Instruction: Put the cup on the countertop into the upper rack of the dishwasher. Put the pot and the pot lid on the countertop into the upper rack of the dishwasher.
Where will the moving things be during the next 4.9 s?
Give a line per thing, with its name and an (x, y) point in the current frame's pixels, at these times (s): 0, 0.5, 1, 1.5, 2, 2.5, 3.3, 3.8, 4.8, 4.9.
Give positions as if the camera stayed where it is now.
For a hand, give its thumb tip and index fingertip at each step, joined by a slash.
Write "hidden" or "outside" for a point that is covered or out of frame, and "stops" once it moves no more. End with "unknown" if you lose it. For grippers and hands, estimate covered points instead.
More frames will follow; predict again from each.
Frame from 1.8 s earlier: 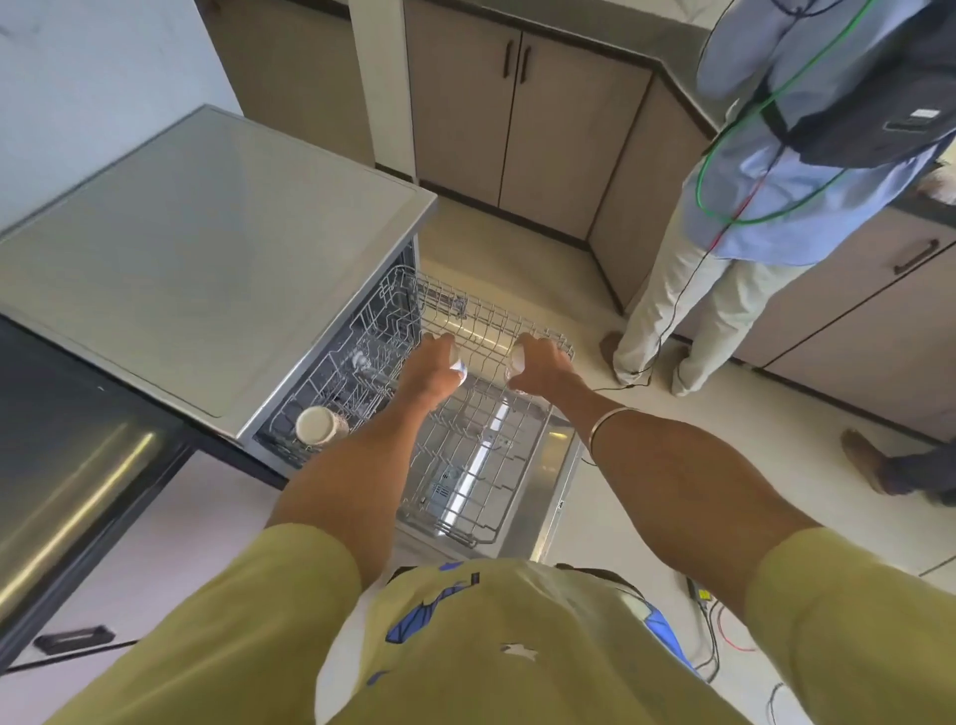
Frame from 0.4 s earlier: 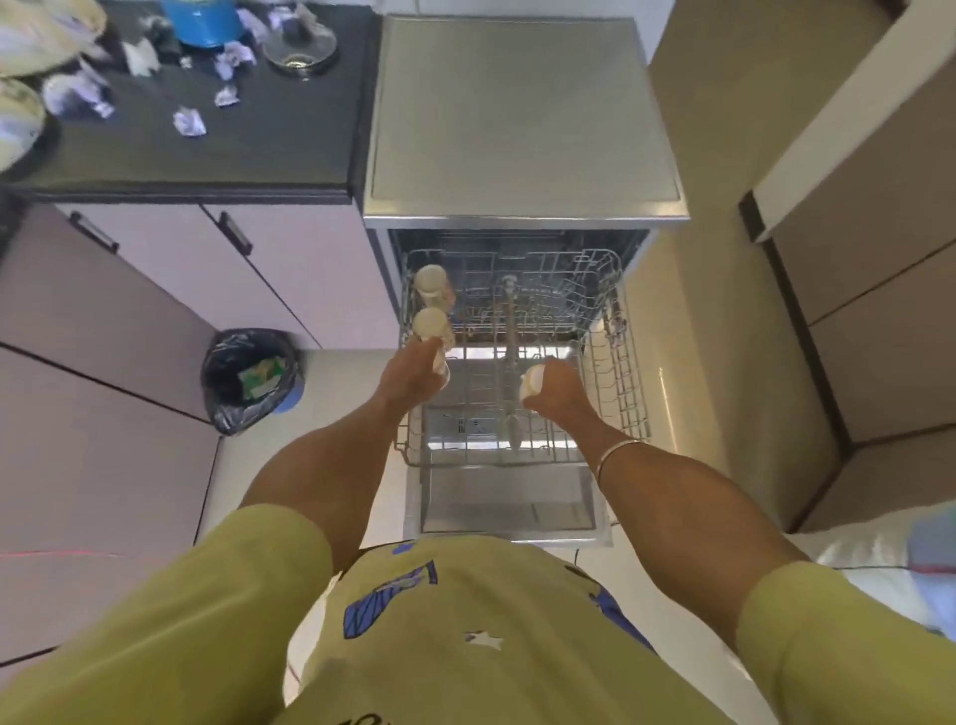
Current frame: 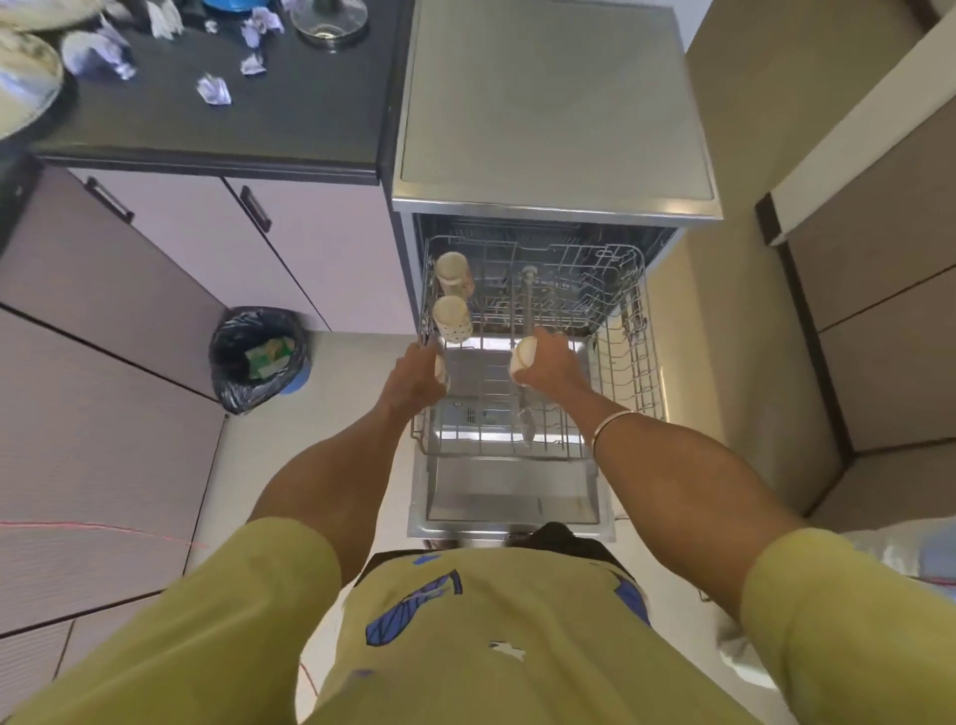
small white cup with blue print: (441, 369) (453, 381) (454, 390) (454, 400) stops
small white cup: (523, 356) (485, 337) (447, 341) (441, 356) stops
left hand: (448, 382)/(442, 355) (452, 389)/(442, 358) (440, 403)/(447, 375) (439, 416)/(441, 387) (447, 410)/(442, 376) (463, 371)/(459, 374) (438, 369)/(433, 366) (368, 388)/(370, 389) (196, 385)/(201, 380) (190, 363)/(198, 362)
right hand: (513, 376)/(534, 337) (476, 355)/(494, 321) (442, 352)/(448, 330) (434, 366)/(443, 348) (469, 373)/(472, 355) (495, 354)/(507, 356) (500, 373)/(509, 360) (443, 383)/(452, 376) (282, 364)/(303, 348) (272, 340)/(294, 327)

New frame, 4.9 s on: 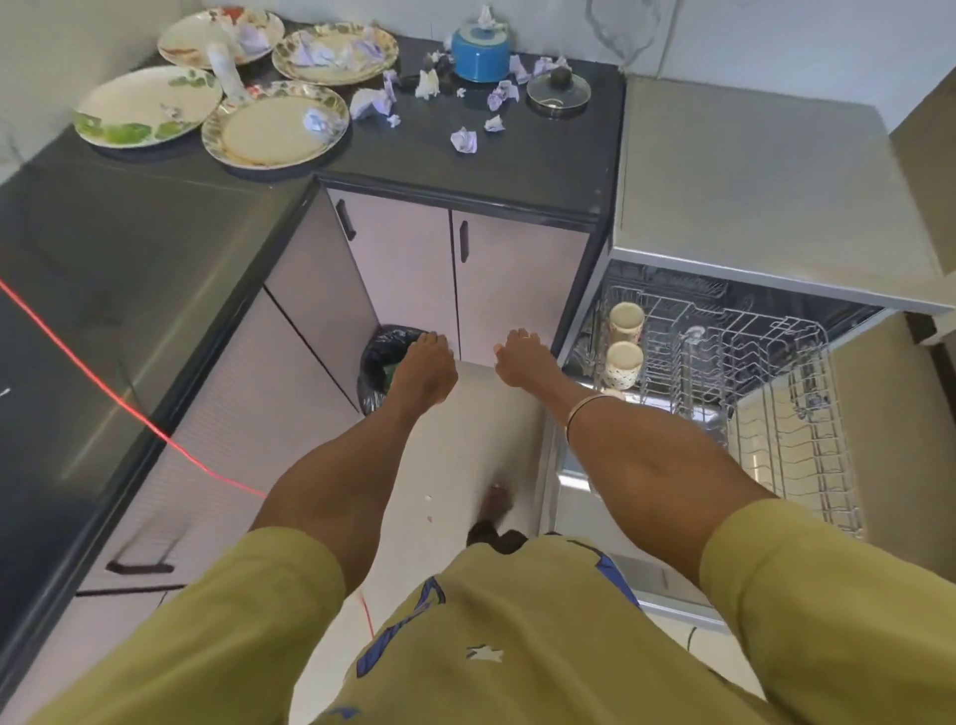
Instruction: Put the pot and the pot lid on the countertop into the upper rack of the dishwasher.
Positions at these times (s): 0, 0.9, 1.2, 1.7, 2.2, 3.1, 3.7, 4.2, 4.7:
blue pot with black handle: (480, 52) (480, 52) (480, 52) (480, 52) (480, 52) (480, 52) (484, 46) (490, 36) (500, 43)
left hand: (436, 363)/(433, 364) (462, 170)/(465, 176) (472, 122)/(474, 127) (472, 92)/(471, 94) (464, 75)/(464, 80) (443, 79)/(433, 65) (449, 54)/(443, 56) stops
right hand: (505, 355)/(515, 347) (519, 179)/(535, 174) (520, 136)/(534, 137) (530, 97)/(539, 102) (546, 78)/(564, 54) (548, 67)/(572, 64) (545, 72)/(566, 67) (552, 60)/(572, 48) (543, 63)/(569, 53)

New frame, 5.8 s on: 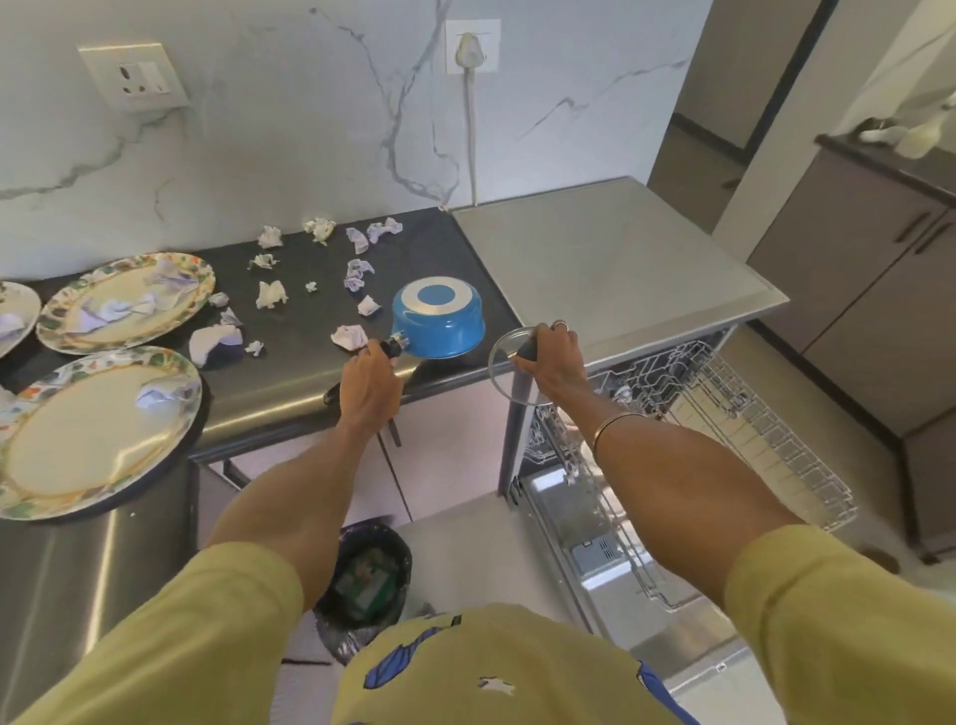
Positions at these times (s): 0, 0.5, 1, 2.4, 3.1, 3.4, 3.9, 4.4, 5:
blue pot with black handle: (438, 317) (514, 399) (582, 447) (786, 473) (730, 407) (722, 389) (683, 401) (668, 416) (676, 419)
glass pot lid with black knob: (526, 363) (613, 441) (671, 528) (919, 582) (817, 475) (791, 468) (753, 477) (744, 495) (750, 505)
left hand: (385, 365)/(382, 361) (470, 457)/(464, 453) (530, 510)/(523, 498) (777, 554)/(751, 532) (727, 468)/(716, 461) (728, 438)/(713, 434) (693, 446)/(675, 443) (680, 458)/(665, 458) (680, 459)/(662, 461)
right hand: (515, 360)/(534, 346) (611, 456)/(629, 434) (673, 542)/(700, 521) outside (856, 474)/(863, 452) (830, 458)/(831, 441) (775, 456)/(774, 439) (764, 471)/(764, 459) (767, 482)/(768, 469)

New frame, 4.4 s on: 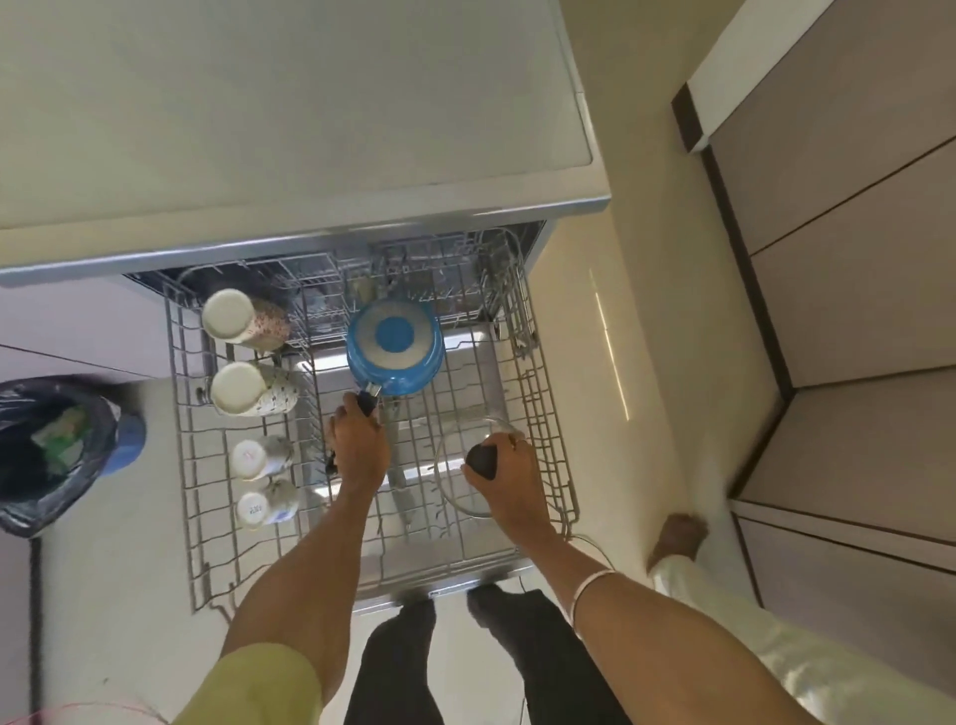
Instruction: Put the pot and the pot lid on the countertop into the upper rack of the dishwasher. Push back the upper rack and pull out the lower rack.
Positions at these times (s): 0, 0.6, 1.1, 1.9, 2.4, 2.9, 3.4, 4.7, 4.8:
blue pot with black handle: (394, 345) (416, 351) (405, 368) stops
glass pot lid with black knob: (478, 466) (490, 474) (494, 468) (497, 463) (508, 463) stops
upper wire dishwasher rack: (370, 419) (370, 419) (370, 419) (370, 419) (370, 419) (370, 419) (370, 419) (370, 419) (369, 375)
left hand: (375, 415)/(361, 407) (386, 412)/(368, 406) (395, 455)/(383, 418) (402, 513)/(395, 472) (384, 578)/(381, 530) (315, 658)/(326, 606) (353, 608)/(348, 563) (364, 519)/(363, 484) (357, 507)/(358, 471)
right hand: (467, 468)/(486, 446) (474, 477)/(494, 456) (492, 482)/(509, 456) (502, 509)/(508, 459) (485, 563)/(486, 503) (456, 646)/(446, 599) (444, 597)/(430, 548) (421, 507)/(418, 476) (417, 494)/(415, 461)

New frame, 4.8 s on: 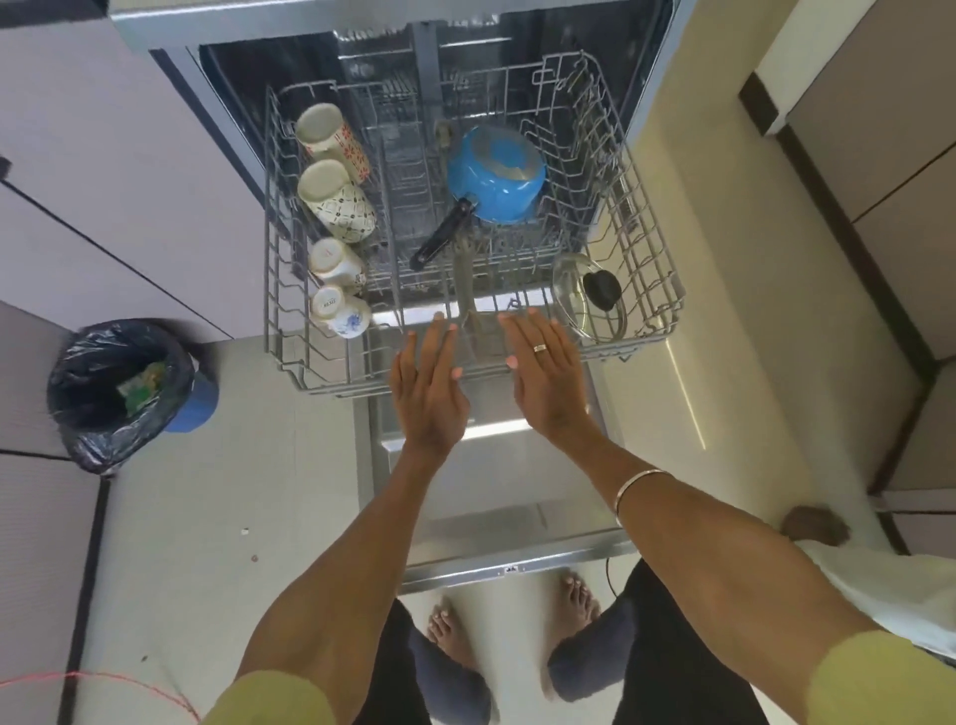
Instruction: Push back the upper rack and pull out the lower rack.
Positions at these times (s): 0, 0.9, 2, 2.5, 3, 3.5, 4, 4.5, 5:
upper wire dishwasher rack: (463, 227) (458, 227) (446, 133) (442, 124) stops
left hand: (449, 359)/(449, 328) (438, 271)/(436, 243) (439, 181)/(419, 144) (429, 173)/(412, 141) (421, 157)/(404, 122) (427, 162)/(405, 122) (445, 260)/(438, 230) (443, 238)/(446, 253) (448, 247)/(450, 266)
right hand: (519, 346)/(515, 314) (510, 264)/(508, 224) (482, 177)/(502, 132) (473, 172)/(491, 132) (466, 155)/(479, 109) (462, 162)/(482, 113) (480, 236)/(478, 199) (474, 244)/(476, 237) (478, 255)/(477, 244)

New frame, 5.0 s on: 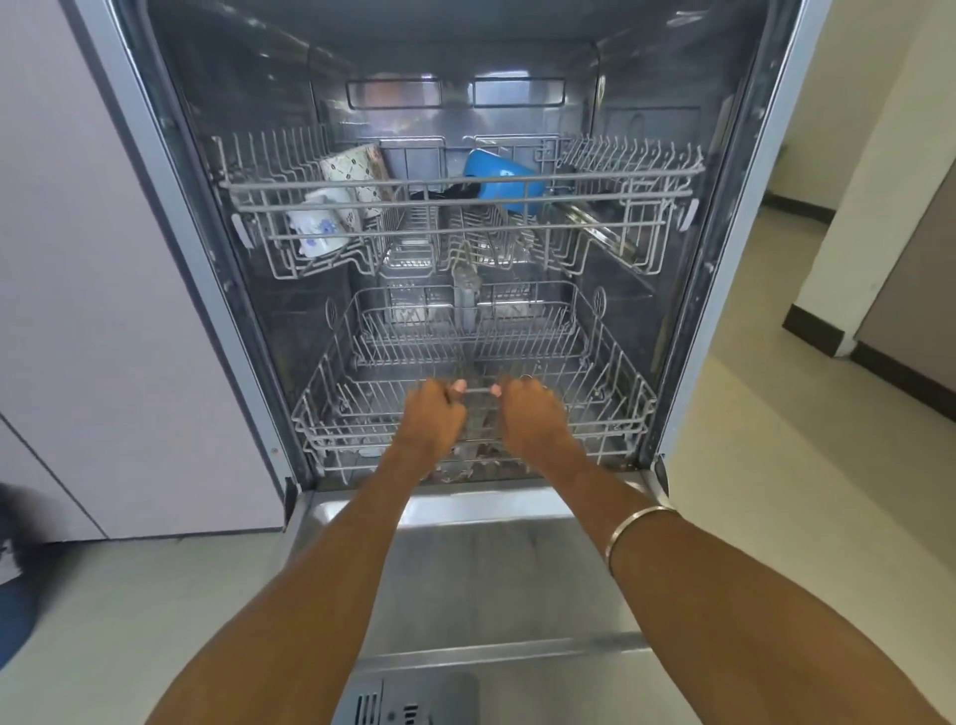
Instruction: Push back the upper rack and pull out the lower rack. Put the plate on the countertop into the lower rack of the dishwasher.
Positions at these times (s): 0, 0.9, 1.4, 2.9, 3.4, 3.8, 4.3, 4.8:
lower wire dishwasher rack: (472, 381) (476, 419) (485, 477) (507, 607) stops
left hand: (462, 384)/(461, 413) (458, 523)/(459, 562) (456, 702)/outside unknown
right hand: (509, 401)/(508, 387) (548, 544)/(521, 527) outside/(548, 699) unknown

